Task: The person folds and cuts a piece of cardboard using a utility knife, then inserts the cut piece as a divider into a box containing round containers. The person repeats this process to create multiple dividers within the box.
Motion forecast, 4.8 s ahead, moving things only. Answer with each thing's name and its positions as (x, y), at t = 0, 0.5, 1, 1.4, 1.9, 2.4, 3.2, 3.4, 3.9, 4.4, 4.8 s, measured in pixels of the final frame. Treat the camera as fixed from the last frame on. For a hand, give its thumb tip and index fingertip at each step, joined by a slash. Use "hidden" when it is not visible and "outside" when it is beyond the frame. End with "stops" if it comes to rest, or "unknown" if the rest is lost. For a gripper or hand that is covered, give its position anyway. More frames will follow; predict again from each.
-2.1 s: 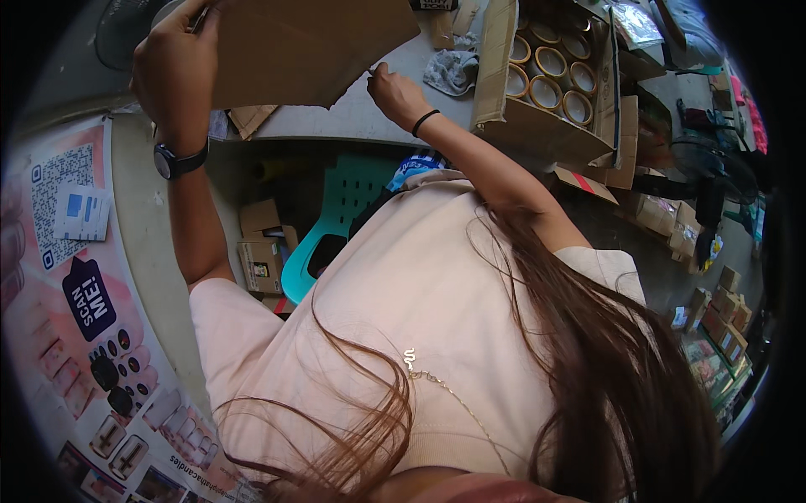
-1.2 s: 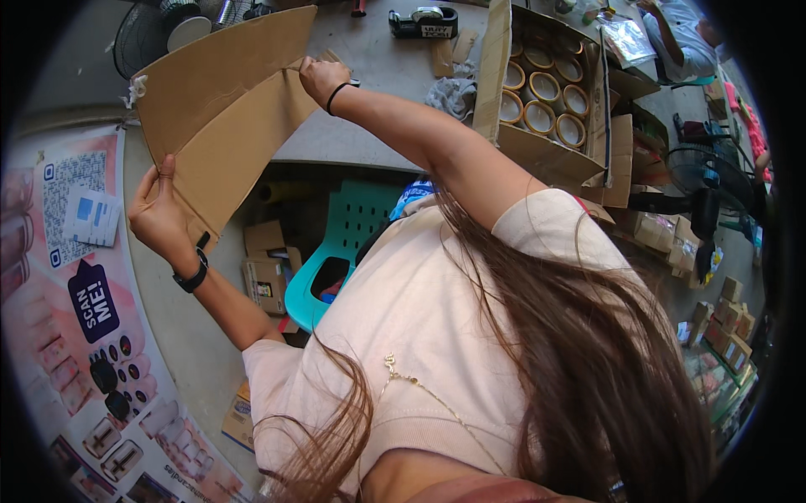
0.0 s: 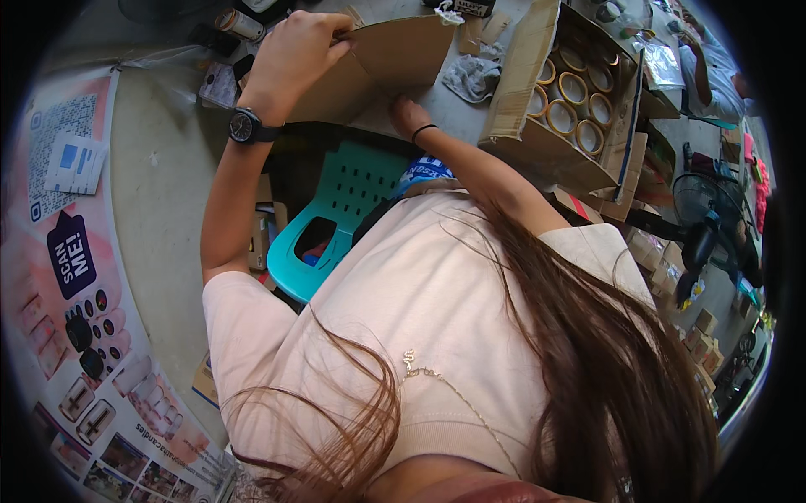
creased cardboard strip: (365, 69) (368, 62) (371, 43) (370, 48) (356, 41) (314, 4) (331, 38) (356, 45) (356, 45) (362, 51) (377, 57)
flat cardboard strip: hidden hidden hidden hidden hidden hidden (286, 11) (320, 24) stops
utility knife: hidden hidden hidden hidden hidden hidden (422, 78) (428, 75) (433, 100) (435, 110) (455, 95)
left hand: (350, 39)/(340, 26) (334, 32)/(337, 30) (328, 18)/(327, 13) (345, 21)/(340, 14) (333, 18)/(328, 11) outside (264, 51)/(245, 57) (320, 48)/(268, 51) (374, 116)/(346, 114) (319, 114)/(317, 119) (344, 132)/(343, 122)
right hand: (395, 110)/(397, 110) (381, 96)/(385, 95) (403, 101)/(404, 100) (382, 90)/(385, 86) (402, 104)/(403, 100) (403, 107)/(406, 104) (418, 71)/(417, 76) (421, 75)/(421, 69) (435, 93)/(431, 89) (432, 101)/(441, 93) (444, 104)/(463, 86)

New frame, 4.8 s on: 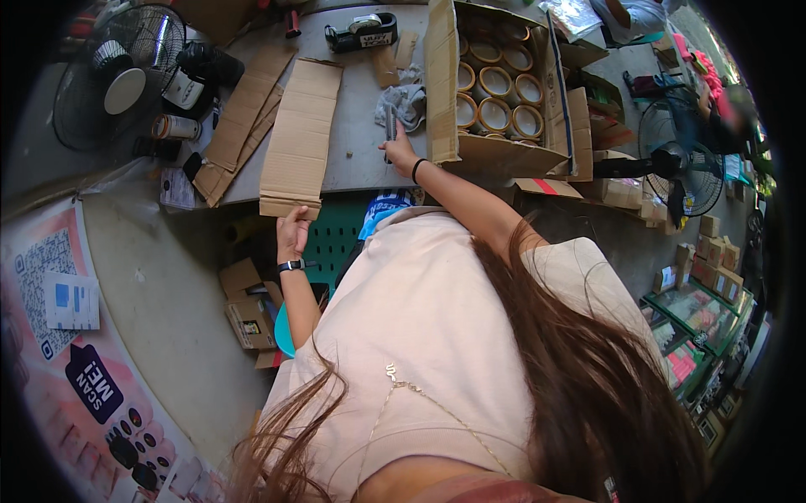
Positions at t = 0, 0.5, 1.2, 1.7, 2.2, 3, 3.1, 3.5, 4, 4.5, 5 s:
creased cardboard strip: (302, 136) (386, 84) (422, 85) (417, 94) (386, 96) (523, 82) (519, 77) (546, 56) (578, 102) (545, 51) (500, 67)
open cardboard box of round containers: (495, 91) (495, 91) (495, 91) (495, 91) (495, 91) (495, 91) (499, 110) (512, 95) (491, 99) (491, 83) (515, 81)
left hand: (302, 205)/(298, 196) (390, 182)/(399, 154) (404, 170)/(421, 142) (404, 179)/(414, 146) (383, 100)/(373, 100) (502, 97)/(490, 90) (495, 101)/(484, 96) (502, 108)/(489, 104) (468, 11)/(462, 11) outside outside
right hand: (383, 144)/(395, 120) (397, 122)/(374, 124) (415, 143)/(406, 146) (409, 151)/(397, 148) (415, 149)/(412, 143) (496, 210)/(494, 211) (511, 186)/(509, 188) (484, 169)/(511, 126) (556, 205)/(574, 166) (525, 134)/(541, 101) (522, 130)/(535, 95)

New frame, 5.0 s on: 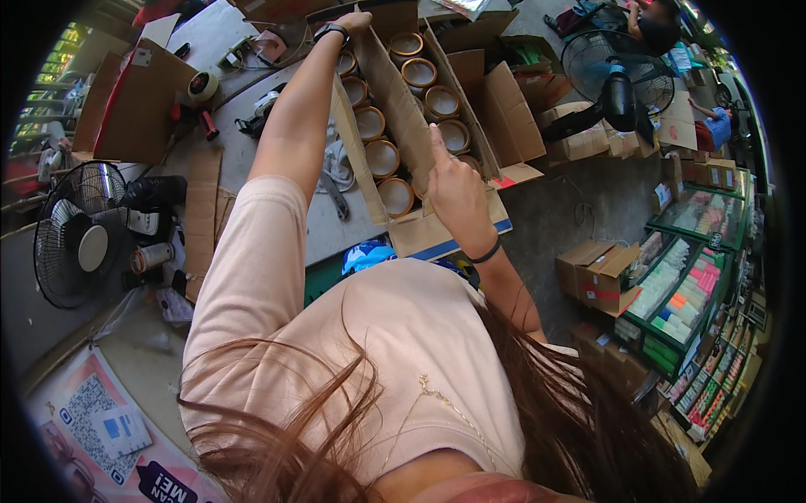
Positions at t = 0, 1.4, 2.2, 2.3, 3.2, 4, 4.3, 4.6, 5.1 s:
creased cardboard strip: (397, 103) (386, 110) (392, 106) (389, 117) (405, 143) (388, 131) (386, 128) (389, 137) (383, 125)
left hand: (369, 17)/(354, 19) (360, 28)/(346, 32) (360, 33)/(347, 40) (361, 35)/(348, 42) (383, 87)/(367, 87) (412, 176)/(413, 170) (409, 186)/(411, 180) (380, 100)/(370, 62) (369, 103)/(351, 72)
right hand: (435, 169)/(435, 126) (427, 151)/(422, 113) (438, 139)/(426, 105) (429, 157)/(421, 121) (421, 185)/(418, 143) (421, 195)/(421, 192) (419, 206)/(422, 199) (420, 197)/(423, 199) (416, 189)/(401, 153)

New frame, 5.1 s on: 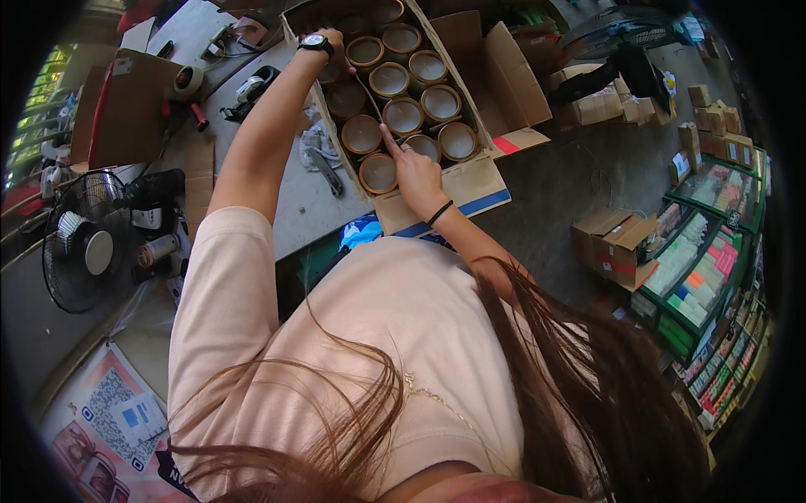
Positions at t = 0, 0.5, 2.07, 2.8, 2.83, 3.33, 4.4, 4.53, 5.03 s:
flat cardboard strip: (199, 176) (199, 176) (199, 176) (196, 216) (190, 216) (199, 208) stops
folded cardboard piece: (221, 198) (221, 198) (221, 198) (210, 214) (203, 213) (223, 192) (337, 88) (349, 94) (401, 78)
left hand: (353, 76)/(334, 46) (352, 75)/(332, 44) (221, 231)/(189, 221) (217, 192)/(212, 194) (207, 188)/(204, 192) (112, 191)/(127, 173) (262, 108)/(276, 90) (244, 108)/(280, 87) (323, 46)/(343, 39)
right hand: (406, 163)/(387, 126) (407, 159)/(389, 126) (442, 132)/(442, 125) (398, 140)/(395, 132) (403, 142)/(400, 134) (315, 218)/(313, 169) (445, 191)/(409, 167) (430, 194)/(405, 172) (466, 137)/(501, 76)

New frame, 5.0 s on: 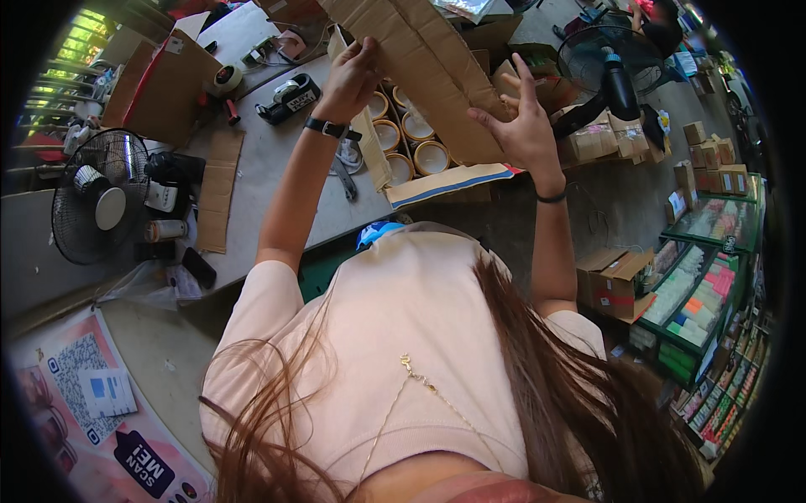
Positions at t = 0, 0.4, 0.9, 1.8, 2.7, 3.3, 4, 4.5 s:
folded cardboard piece: (428, 69) (495, 83) (461, 93) (443, 91) (447, 100) (445, 96) (436, 93) (434, 87)
left hand: (372, 41)/(386, 40) (434, 59)/(440, 56) (445, 135)/(442, 133) (454, 166)/(443, 147) (441, 166)/(437, 146) (437, 159)/(439, 140) (419, 126)/(426, 111) (420, 129)/(428, 112)
right hand: (476, 112)/(502, 69) (495, 105)/(504, 92) (468, 119)/(477, 102) (472, 147)/(479, 105) (463, 150)/(475, 120) (461, 148)/(473, 123) (450, 129)/(458, 135) (453, 135)/(457, 139)

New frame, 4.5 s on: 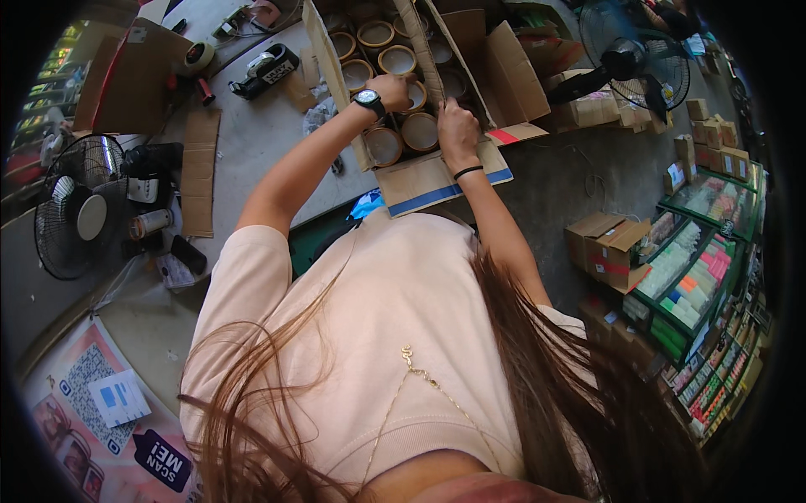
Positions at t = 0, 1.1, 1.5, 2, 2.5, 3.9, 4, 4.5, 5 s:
folded cardboard piece: (422, 53) (415, 42) (410, 39) (419, 44) (399, 40) (417, 59) (425, 59) (426, 74) (425, 67)
left hand: (407, 99)/(416, 79) (398, 63)/(397, 45) outside/(383, 9) outside (351, 13)/(353, 6) (384, 15)/(377, 19) (386, 13)/(381, 16) (387, 21)/(387, 14) (399, 38)/(388, 19)
right hand: (444, 106)/(448, 110) (441, 88)/(440, 95) (440, 98)/(439, 105) (430, 90)/(428, 98) (423, 90)/(422, 98) (440, 123)/(440, 109) (443, 127)/(442, 102) (457, 136)/(456, 129) (443, 116)/(442, 112)

